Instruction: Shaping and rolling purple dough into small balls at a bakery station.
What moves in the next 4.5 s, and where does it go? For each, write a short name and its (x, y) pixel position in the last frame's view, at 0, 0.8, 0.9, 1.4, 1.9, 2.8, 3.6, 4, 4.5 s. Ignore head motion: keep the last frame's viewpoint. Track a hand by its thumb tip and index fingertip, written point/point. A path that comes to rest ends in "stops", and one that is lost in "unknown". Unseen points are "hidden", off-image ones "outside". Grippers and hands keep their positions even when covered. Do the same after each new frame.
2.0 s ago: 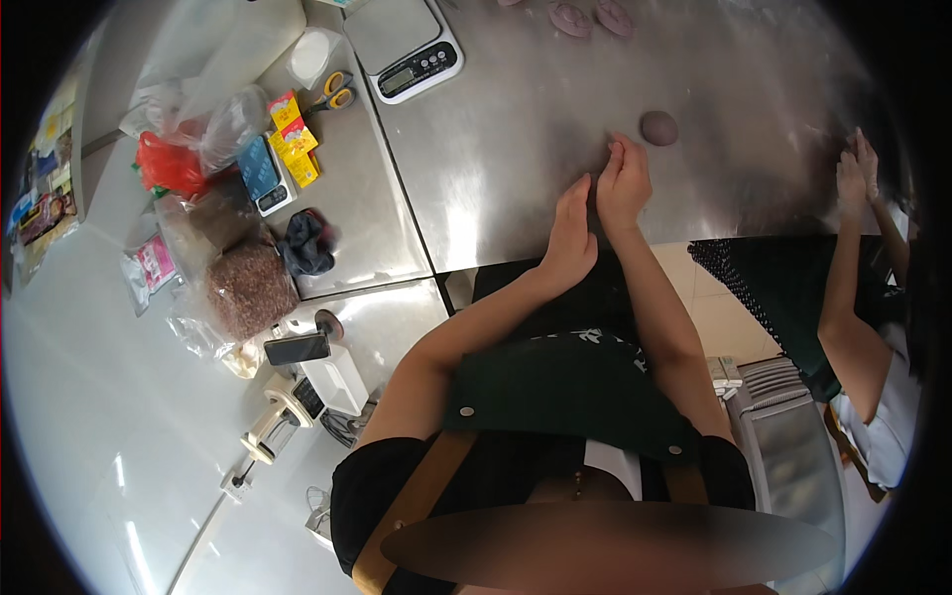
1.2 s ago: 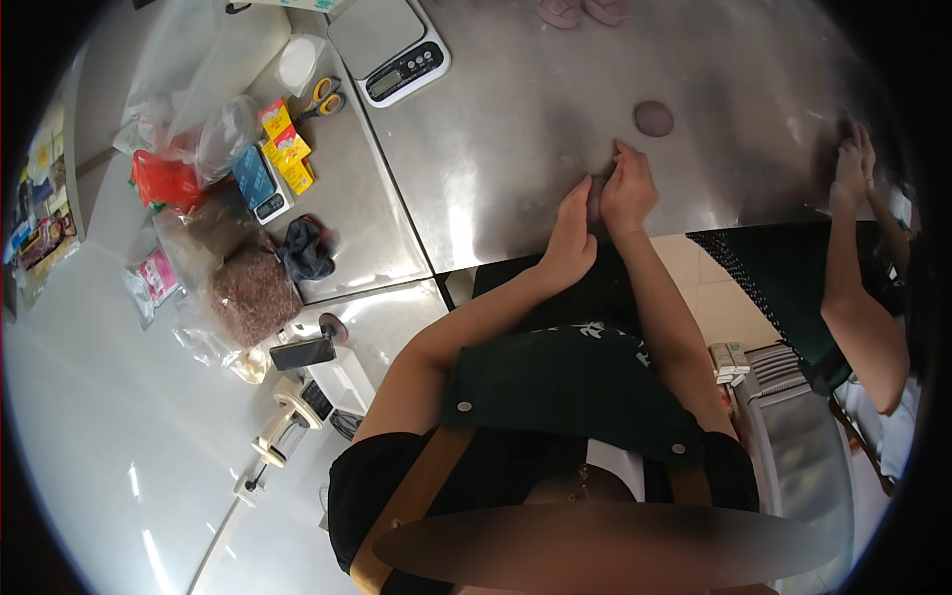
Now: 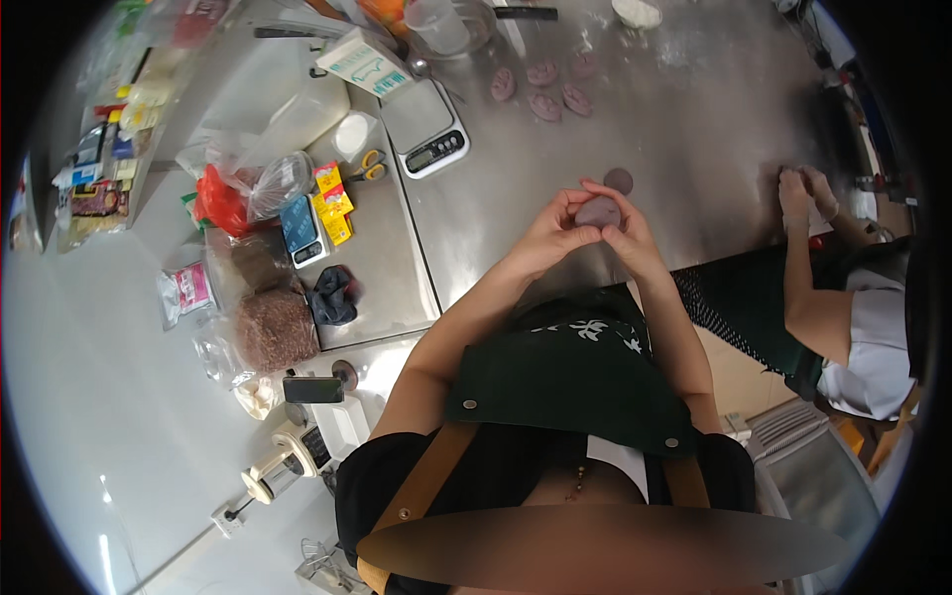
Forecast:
purple dough ball: (597, 214) (601, 187) (579, 198) (563, 213) (568, 218) (562, 219) (565, 224) (565, 226) (569, 232)
left hand: (598, 229)/(595, 193) (574, 212)/(567, 181) (571, 218)/(563, 187) (550, 223)/(545, 201) (557, 227)/(555, 208) (552, 230)/(552, 207) (561, 247)/(554, 208) (561, 246)/(555, 206) (564, 265)/(556, 219)
right hand: (609, 212)/(601, 184) (617, 164)/(583, 173) (594, 173)/(569, 184) (584, 213)/(582, 203) (585, 204)/(583, 197) (576, 177)/(574, 173) (588, 206)/(586, 201) (588, 194)/(584, 185) (591, 196)/(588, 190)

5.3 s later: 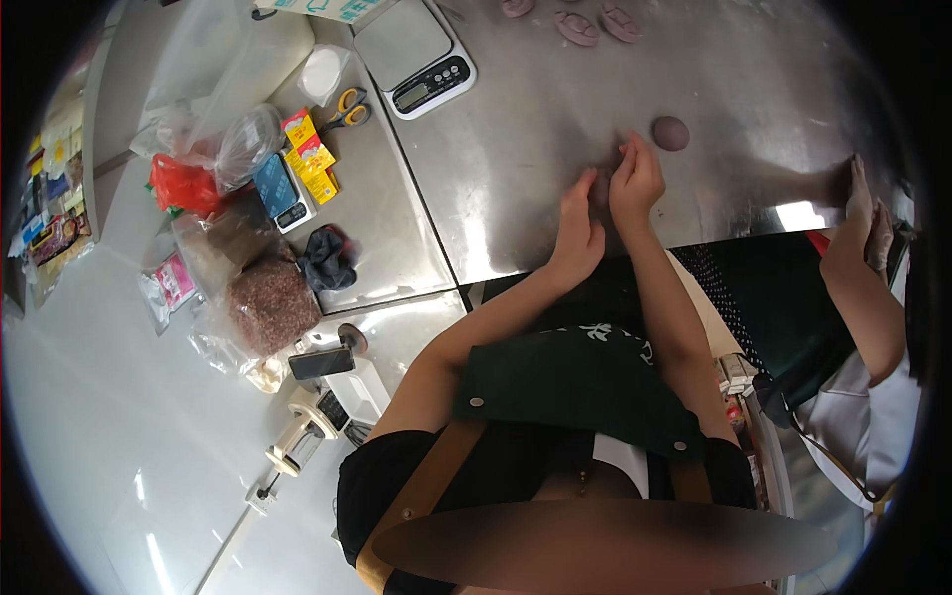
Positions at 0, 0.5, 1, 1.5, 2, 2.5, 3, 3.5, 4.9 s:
left hand: (593, 223)/(591, 174) (585, 213)/(582, 165) (590, 223)/(591, 177) (586, 213)/(581, 162) (592, 222)/(587, 175) (592, 226)/(596, 175) (585, 211)/(590, 163) (580, 204)/(579, 155) (584, 205)/(581, 154)
right hand: (630, 147)/(627, 134) (622, 145)/(622, 131) (627, 167)/(628, 149) (616, 137)/(617, 123) (618, 148)/(619, 131) (622, 160)/(625, 143) (623, 148)/(624, 133) (618, 144)/(618, 129) (617, 130)/(619, 113)

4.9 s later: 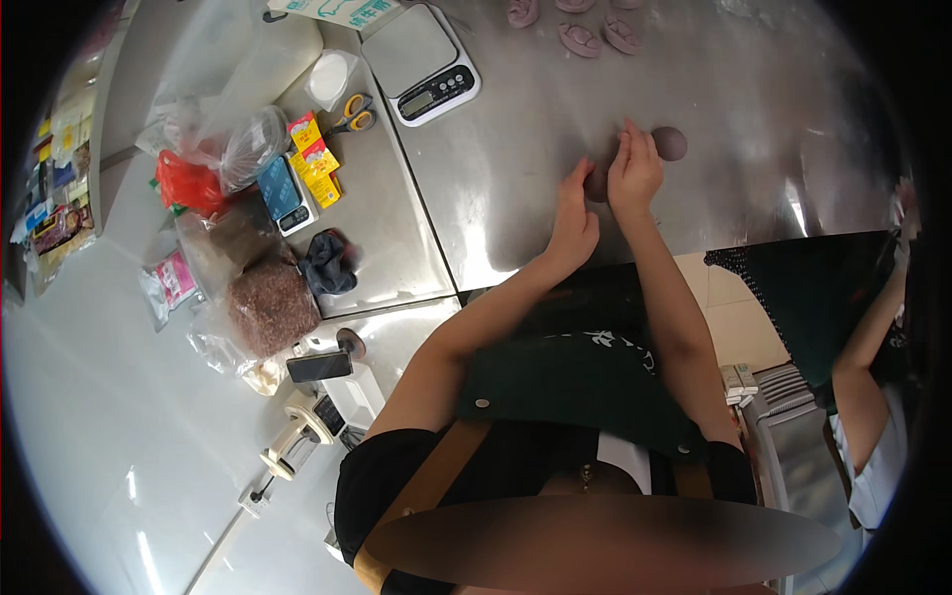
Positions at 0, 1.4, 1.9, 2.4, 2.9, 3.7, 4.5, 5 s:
purple dough ball: (598, 181) (603, 209) (586, 187) (589, 196) (592, 209) (601, 222) (610, 225) (640, 164)
left hand: (586, 212)/(584, 160) (590, 233)/(595, 184) (583, 223)/(577, 171) (585, 227)/(583, 176) (586, 239)/(585, 189) (590, 252)/(591, 199) (613, 249)/(604, 198) (642, 202)/(637, 142)
right hand: (620, 136)/(622, 119) (625, 177)/(627, 160) (609, 143)/(612, 126) (615, 155)/(617, 139) (617, 169)/(621, 151) (623, 186)/(627, 167) (643, 206)/(643, 191) (641, 168)/(630, 128)

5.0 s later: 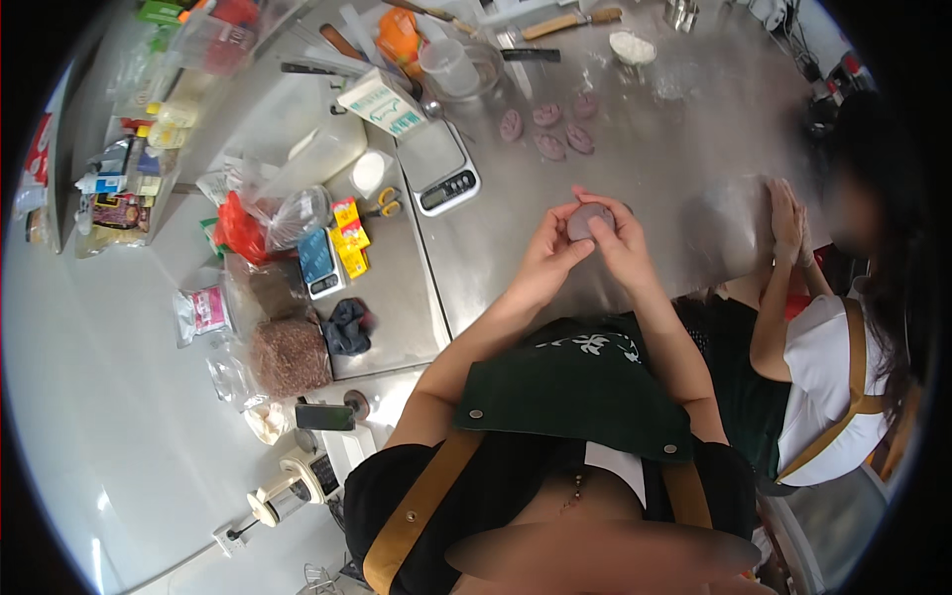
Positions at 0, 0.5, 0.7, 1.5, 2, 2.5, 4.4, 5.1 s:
purple dough ball: (589, 223) (582, 224) (565, 224) (570, 234) (566, 236) (566, 226) (565, 239) (558, 236)
left hand: (593, 251)/(586, 209) (548, 223)/(582, 209) (528, 218)/(577, 210) (545, 233)/(574, 206) (537, 238)/(574, 209) (534, 232)/(569, 209) (542, 233)/(572, 237) (549, 244)/(535, 218)
right hand: (587, 224)/(580, 199) (561, 236)/(552, 192) (552, 236)/(552, 184) (562, 226)/(552, 187) (561, 229)/(545, 190) (562, 211)/(544, 193) (587, 213)/(562, 211) (566, 248)/(572, 221)

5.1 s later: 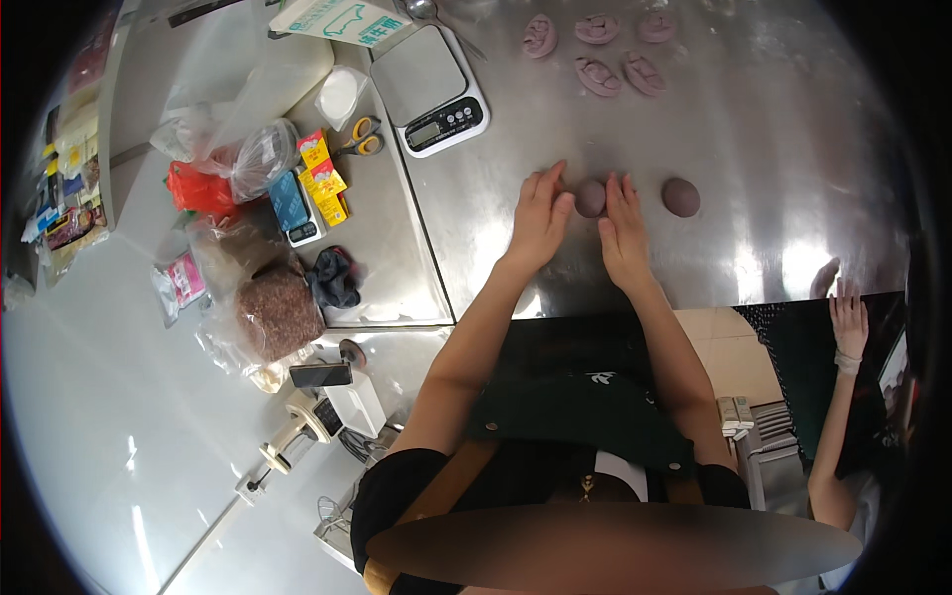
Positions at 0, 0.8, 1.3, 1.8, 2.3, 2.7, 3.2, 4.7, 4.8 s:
purple dough ball: (591, 198) (597, 204) (597, 206) (595, 213) (601, 214) (594, 211) (594, 203) (594, 214) (598, 216)
left hand: (577, 206)/(562, 166) (580, 216)/(577, 177) (589, 220)/(597, 182) (574, 223)/(585, 188) (596, 233)/(599, 191) (584, 225)/(589, 187) (586, 216)/(594, 179) (578, 228)/(583, 190) (584, 225)/(589, 189)
right hand: (598, 217)/(611, 179) (604, 236)/(621, 185) (610, 214)/(619, 163) (616, 228)/(627, 175) (611, 232)/(624, 180) (601, 237)/(616, 185) (597, 228)/(616, 176) (608, 233)/(621, 180) (607, 241)/(620, 186)

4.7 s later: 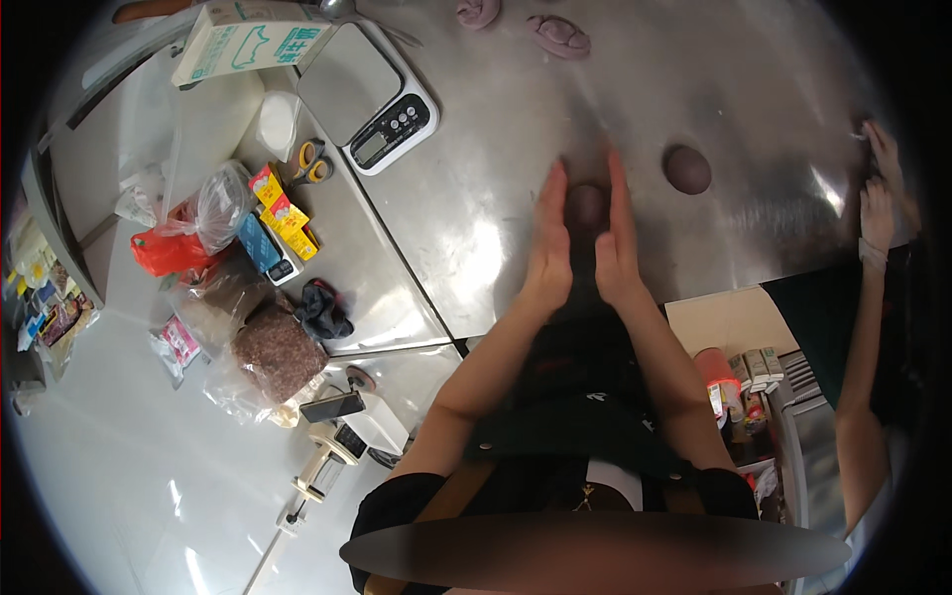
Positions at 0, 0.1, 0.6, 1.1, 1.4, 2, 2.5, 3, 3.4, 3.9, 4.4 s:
purple dough ball: (586, 205) (592, 207) (593, 213) (598, 217) (582, 191) (589, 189) (589, 195) (598, 198) (596, 206) stops
left hand: (570, 226)/(570, 176) (577, 220)/(576, 172) (581, 233)/(579, 183) (580, 235)/(577, 185) (564, 207)/(564, 158) (584, 211)/(575, 161) (562, 209)/(566, 164) (584, 217)/(581, 167) (575, 223)/(581, 177) (597, 232)/(595, 184) (592, 221)/(592, 174)
right hand: (606, 229)/(614, 158) (606, 240)/(612, 166) (614, 211)/(619, 145) (615, 239)/(617, 171) (600, 209)/(605, 139) (603, 210)/(608, 143) (620, 215)/(617, 138) (613, 214)/(622, 142) (621, 219)/(623, 142) (619, 219)/(624, 149) (627, 229)/(631, 155)

